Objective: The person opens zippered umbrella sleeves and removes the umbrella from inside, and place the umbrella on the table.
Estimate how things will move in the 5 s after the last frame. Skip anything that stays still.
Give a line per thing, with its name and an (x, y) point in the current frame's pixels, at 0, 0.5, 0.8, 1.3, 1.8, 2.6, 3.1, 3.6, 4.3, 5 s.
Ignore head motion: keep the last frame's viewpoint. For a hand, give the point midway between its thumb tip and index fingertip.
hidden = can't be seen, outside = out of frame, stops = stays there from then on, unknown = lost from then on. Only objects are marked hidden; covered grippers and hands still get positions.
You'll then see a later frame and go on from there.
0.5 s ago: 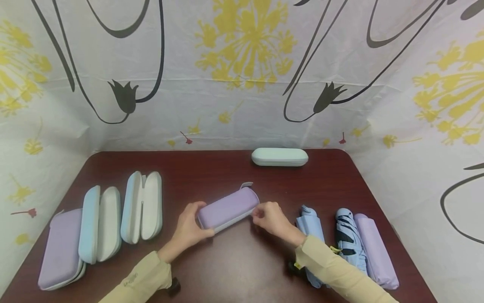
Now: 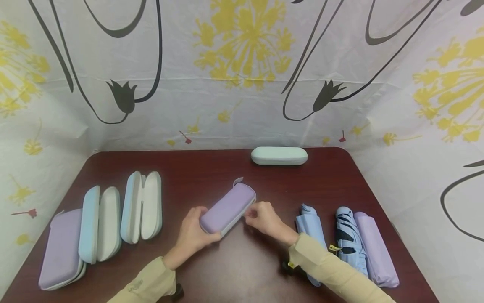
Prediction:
purple zippered umbrella case: (228, 210) (228, 211) (229, 211) (230, 212) (229, 213) (229, 215) (229, 218) stops
left hand: (217, 223) (222, 228) (224, 229) (219, 219) (236, 186) (236, 193) (227, 198) (222, 203) (220, 206) (217, 212)
right hand: (251, 218) (249, 220) (249, 222) (251, 222) (250, 222) (251, 221) (252, 219) (252, 218) (263, 220) (272, 220)

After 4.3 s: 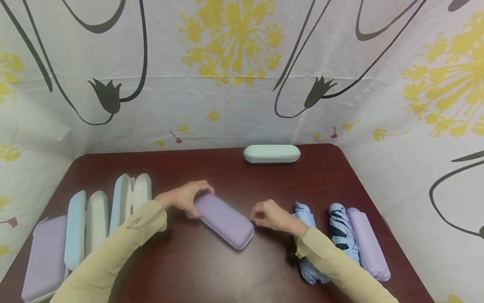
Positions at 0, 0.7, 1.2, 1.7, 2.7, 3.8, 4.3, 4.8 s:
purple zippered umbrella case: (224, 221) (224, 220) (224, 220) (224, 221) (222, 219) (220, 211) stops
left hand: (212, 207) (209, 213) (208, 216) (214, 216) (209, 215) (206, 211) stops
right hand: (257, 220) (265, 220) (265, 220) (264, 220) (262, 211) (261, 220) (260, 224) (255, 227)

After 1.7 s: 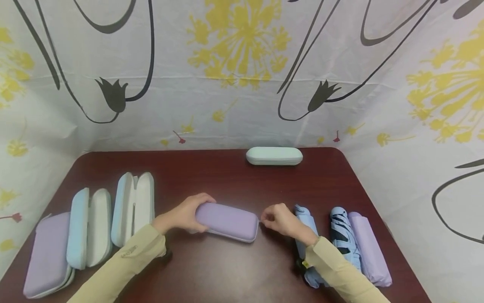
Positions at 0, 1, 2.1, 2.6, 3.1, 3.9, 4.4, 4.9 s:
purple zippered umbrella case: (226, 221) (224, 219) (222, 212) stops
left hand: (216, 216) (211, 215) (208, 211) (208, 211) (208, 211) (206, 211) stops
right hand: (265, 221) (264, 213) (263, 221) (262, 225) (256, 229) (228, 233) (226, 226) (246, 210)

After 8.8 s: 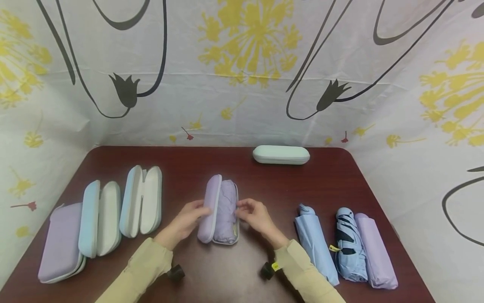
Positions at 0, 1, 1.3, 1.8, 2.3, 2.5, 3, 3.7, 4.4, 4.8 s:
purple zippered umbrella case: (219, 211) (215, 211) (214, 211) (214, 211) (214, 211) (214, 211) (208, 209) (204, 206) (194, 198) (191, 192)
crumpled purple folded umbrella: (226, 211) (226, 211) (224, 212) (223, 212) (226, 211) (236, 206) (316, 207) (332, 226) (336, 230) (335, 231)
left hand: (215, 208) (205, 214) (205, 214) (207, 215) (208, 215) (206, 214) (197, 211) (194, 208) (183, 201) (181, 194)
right hand: (241, 210) (241, 201) (231, 194) (225, 196) (228, 193) (239, 187) (320, 188) (337, 208) (340, 213) (339, 213)

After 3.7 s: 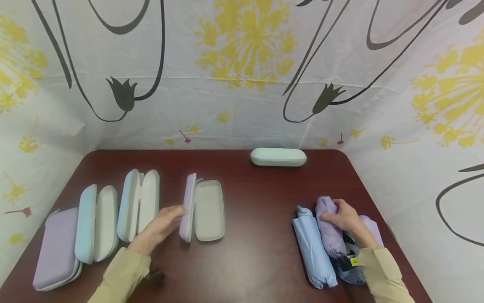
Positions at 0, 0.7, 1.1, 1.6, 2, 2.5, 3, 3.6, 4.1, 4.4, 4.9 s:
purple zippered umbrella case: (203, 209) (192, 201) (190, 195) (186, 186) (183, 185) (186, 183) stops
crumpled purple folded umbrella: (330, 226) (335, 231) (334, 232) (336, 232) (336, 232) (338, 232) (345, 227) stops
left hand: (193, 211) (181, 204) (179, 198) (174, 188) (175, 187) (174, 184) (191, 171) (233, 159) (247, 153) (250, 151) (258, 152)
right hand: (335, 209) (338, 214) (337, 214) (336, 213) (335, 213) (335, 212) (335, 199) (315, 175) (309, 160) (310, 157) (306, 154)

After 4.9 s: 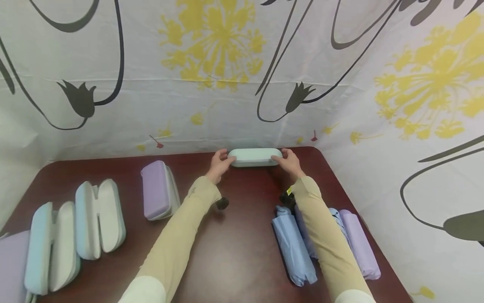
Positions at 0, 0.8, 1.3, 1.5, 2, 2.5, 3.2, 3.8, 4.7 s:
mint green zippered umbrella case: (255, 157) (252, 159) (239, 167) (235, 174) (226, 193) (214, 214) (207, 235) (209, 241) (207, 243)
left hand: (234, 153) (234, 158) (220, 166) (216, 173) (203, 194) (188, 216) (184, 235) (187, 243) (184, 242)
right hand: (282, 153) (280, 157) (268, 163) (265, 169) (258, 189) (248, 210) (246, 230) (241, 224) (243, 226)

